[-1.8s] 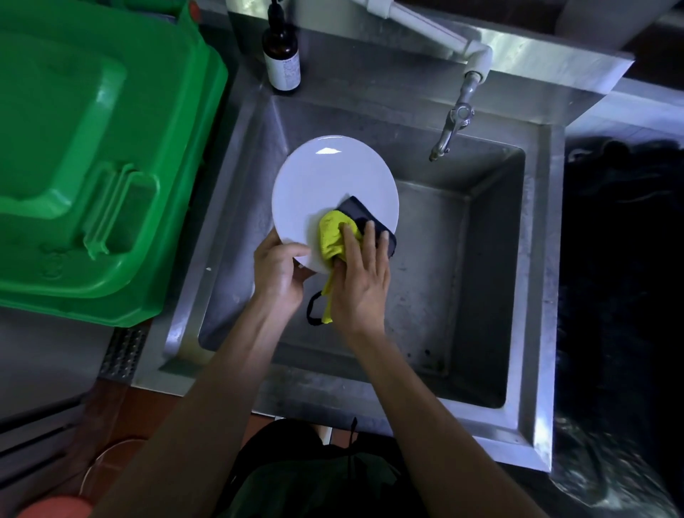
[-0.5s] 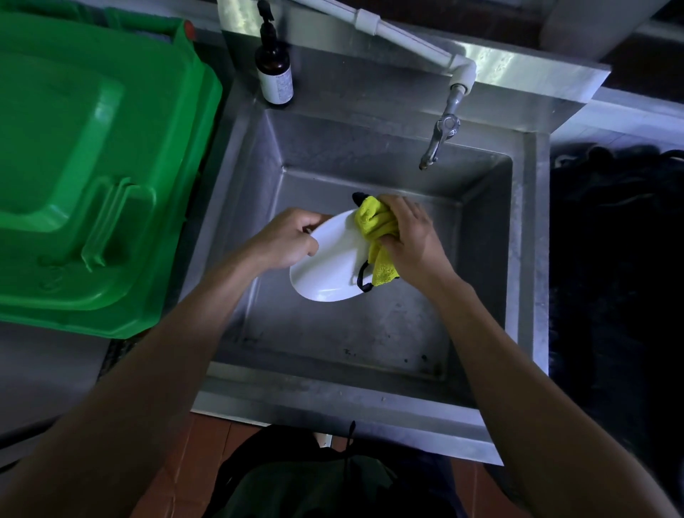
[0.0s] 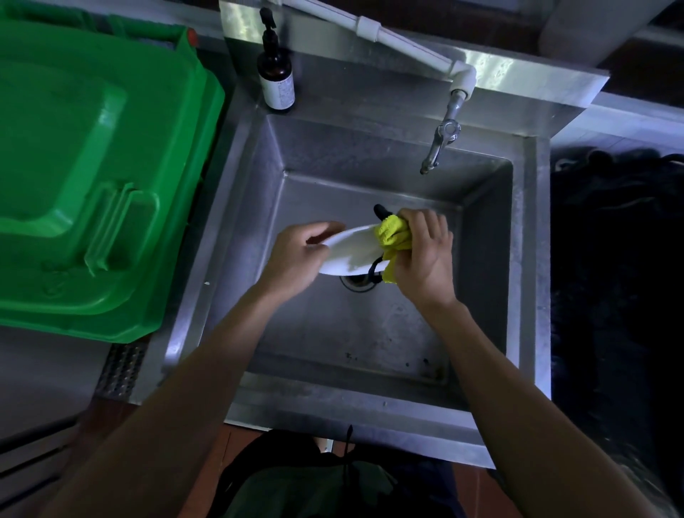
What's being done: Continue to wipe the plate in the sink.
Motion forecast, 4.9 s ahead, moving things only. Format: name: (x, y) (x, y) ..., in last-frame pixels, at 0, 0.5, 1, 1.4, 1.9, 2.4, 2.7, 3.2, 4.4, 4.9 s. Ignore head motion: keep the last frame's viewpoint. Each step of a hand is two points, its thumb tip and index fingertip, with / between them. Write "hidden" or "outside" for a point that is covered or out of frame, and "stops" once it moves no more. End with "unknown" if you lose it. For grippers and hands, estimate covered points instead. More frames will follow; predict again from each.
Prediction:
white round plate: (355, 251) (352, 234) (329, 221) (336, 219) (346, 218) (349, 226) (354, 234) (364, 256) (342, 241) (326, 223)
yellow and dark gray cloth: (392, 239) (393, 244) (373, 266) (342, 254) (347, 247) (385, 257) (400, 255) (380, 220) (364, 228) (335, 247)
left hand: (323, 252)/(345, 229) (323, 229)/(335, 236) (305, 226)/(304, 214) (312, 227)/(319, 212) (326, 228)/(331, 212) (326, 235)/(329, 218) (324, 245)/(331, 227) (339, 266)/(348, 247) (324, 258)/(328, 236) (307, 238)/(313, 221)
right hand: (407, 255)/(400, 221) (407, 261)/(403, 223) (398, 271)/(376, 234) (357, 262)/(342, 228) (337, 260)/(348, 231) (388, 247)/(392, 229) (403, 229)/(405, 208) (374, 224)/(376, 194) (363, 245)/(363, 221) (330, 267)/(326, 242)

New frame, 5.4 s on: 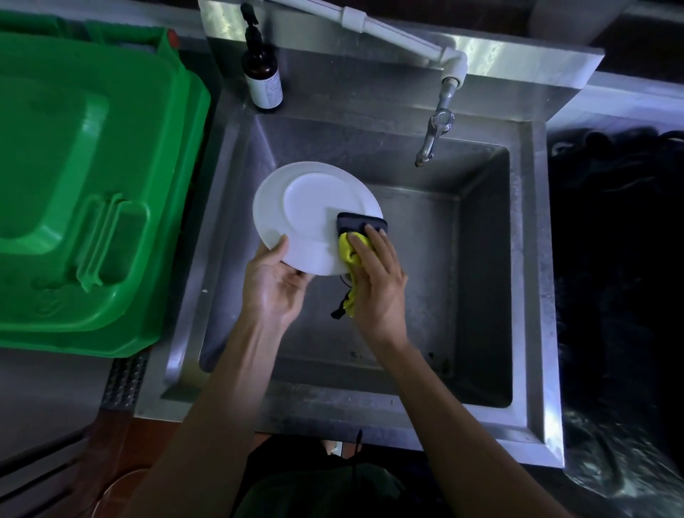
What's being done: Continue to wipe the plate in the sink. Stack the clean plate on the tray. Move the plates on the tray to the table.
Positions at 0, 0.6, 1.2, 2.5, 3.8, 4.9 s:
white round plate: (317, 218) (339, 223) (370, 250) outside outside outside
yellow and dark gray cloth: (354, 248) (395, 232) (377, 201) outside outside outside
left hand: (292, 237)/(293, 222) (302, 242)/(309, 217) (363, 242)/(372, 225) outside outside (678, 322)/outside
right hand: (356, 263)/(352, 236) (397, 214)/(391, 190) (382, 207)/(369, 184) outside outside outside

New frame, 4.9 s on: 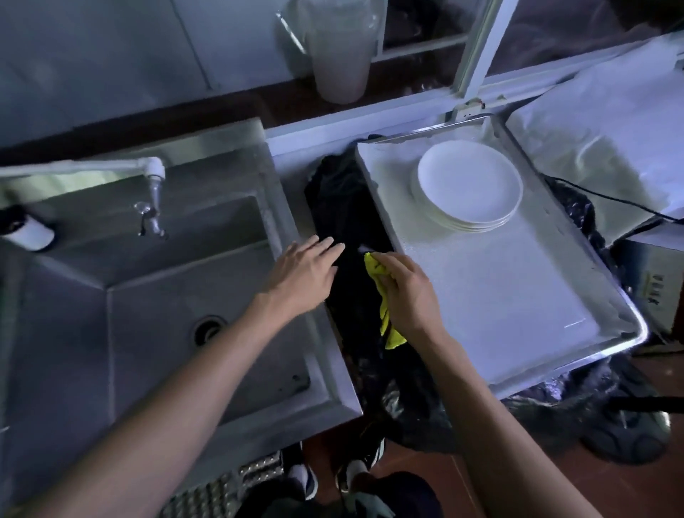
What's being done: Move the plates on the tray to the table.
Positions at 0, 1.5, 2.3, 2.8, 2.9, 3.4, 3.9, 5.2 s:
white round plate: (469, 182) (469, 182) (469, 182) (463, 184) (463, 185) (465, 184) (475, 189) (528, 320)
yellow and dark gray cloth: (384, 299) (329, 354) stops
left hand: (332, 269)/(338, 244) (282, 313)/(288, 296) (420, 202)/(419, 182) (432, 183)/(414, 156) (433, 183)/(415, 157) (439, 186)/(423, 155) (449, 185)/(433, 156) (503, 301)/(501, 263)
right hand: (381, 274)/(374, 255) (322, 310)/(326, 287) (492, 214)/(500, 193) (493, 187)/(504, 167) (492, 184)/(503, 166) (493, 184)/(505, 161) (505, 186)/(513, 168) (558, 331)/(576, 316)

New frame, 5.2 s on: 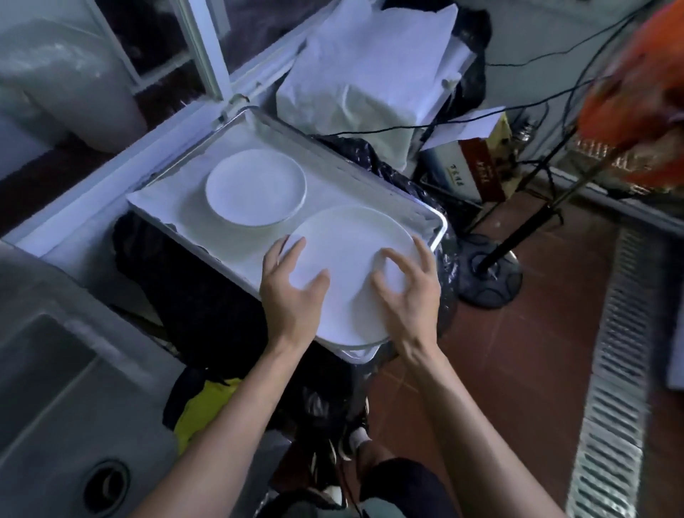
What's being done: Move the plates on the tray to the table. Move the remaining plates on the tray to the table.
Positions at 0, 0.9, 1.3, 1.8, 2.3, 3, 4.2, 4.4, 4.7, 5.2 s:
white round plate: (351, 277) outside outside outside hidden hidden hidden hidden hidden hidden
left hand: (323, 274)/(304, 243) outside outside outside unknown
right hand: (373, 272)/(378, 252) outside outside outside unknown

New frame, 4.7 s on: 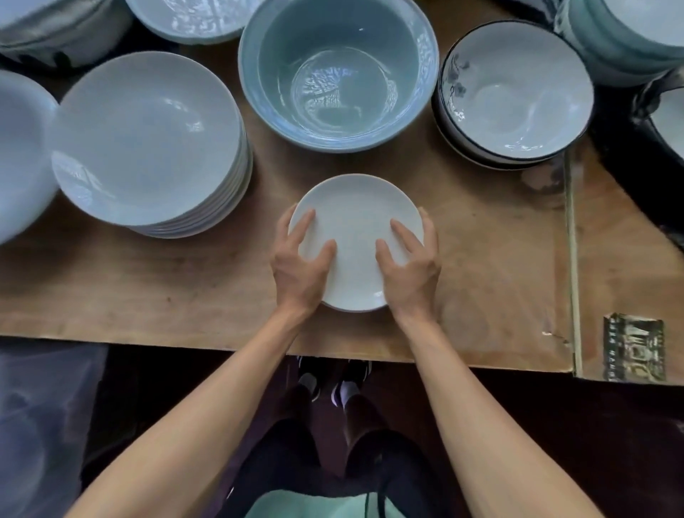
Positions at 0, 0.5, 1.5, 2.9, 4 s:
white round plate: (356, 242) (350, 243) (347, 258) hidden hidden
left hand: (331, 242)/(314, 213) (330, 242)/(315, 213) (455, 322)/(474, 289) outside outside
right hand: (381, 242)/(392, 225) (378, 244)/(388, 226) (491, 360)/(504, 333) outside outside

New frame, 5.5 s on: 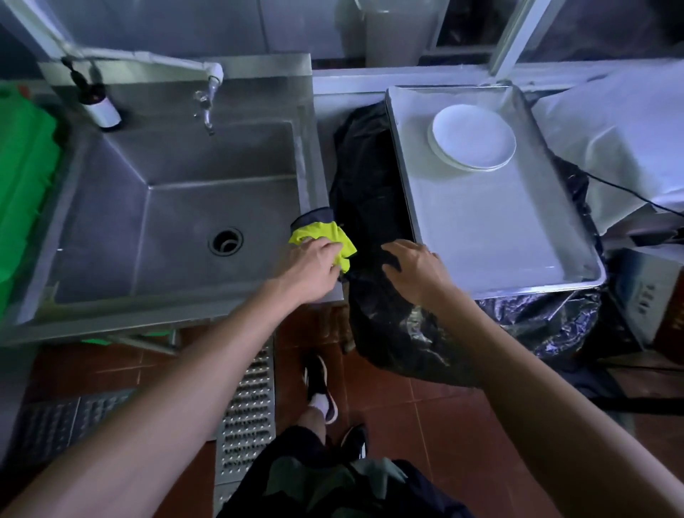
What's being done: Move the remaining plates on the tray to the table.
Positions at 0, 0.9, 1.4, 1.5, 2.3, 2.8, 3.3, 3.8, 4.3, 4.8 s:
white round plate: (473, 136) (473, 136) (470, 140) (471, 140) (476, 141) (485, 143) (495, 152) (507, 202) (614, 362) outside
left hand: (335, 265)/(337, 245) (441, 125)/(438, 112) (450, 126)/(447, 110) (449, 128)/(447, 110) (457, 131)/(460, 116) (466, 129)/(468, 114) (477, 141)/(477, 121) (492, 185)/(497, 165) (611, 332)/(631, 311) outside
right hand: (386, 264)/(384, 243) (488, 149)/(500, 133) (498, 134)/(507, 123) (500, 131)/(508, 121) (502, 136)/(515, 122) (512, 137)/(527, 123) (521, 146)/(525, 134) (537, 204)/(547, 190) (657, 395)/(683, 388) outside

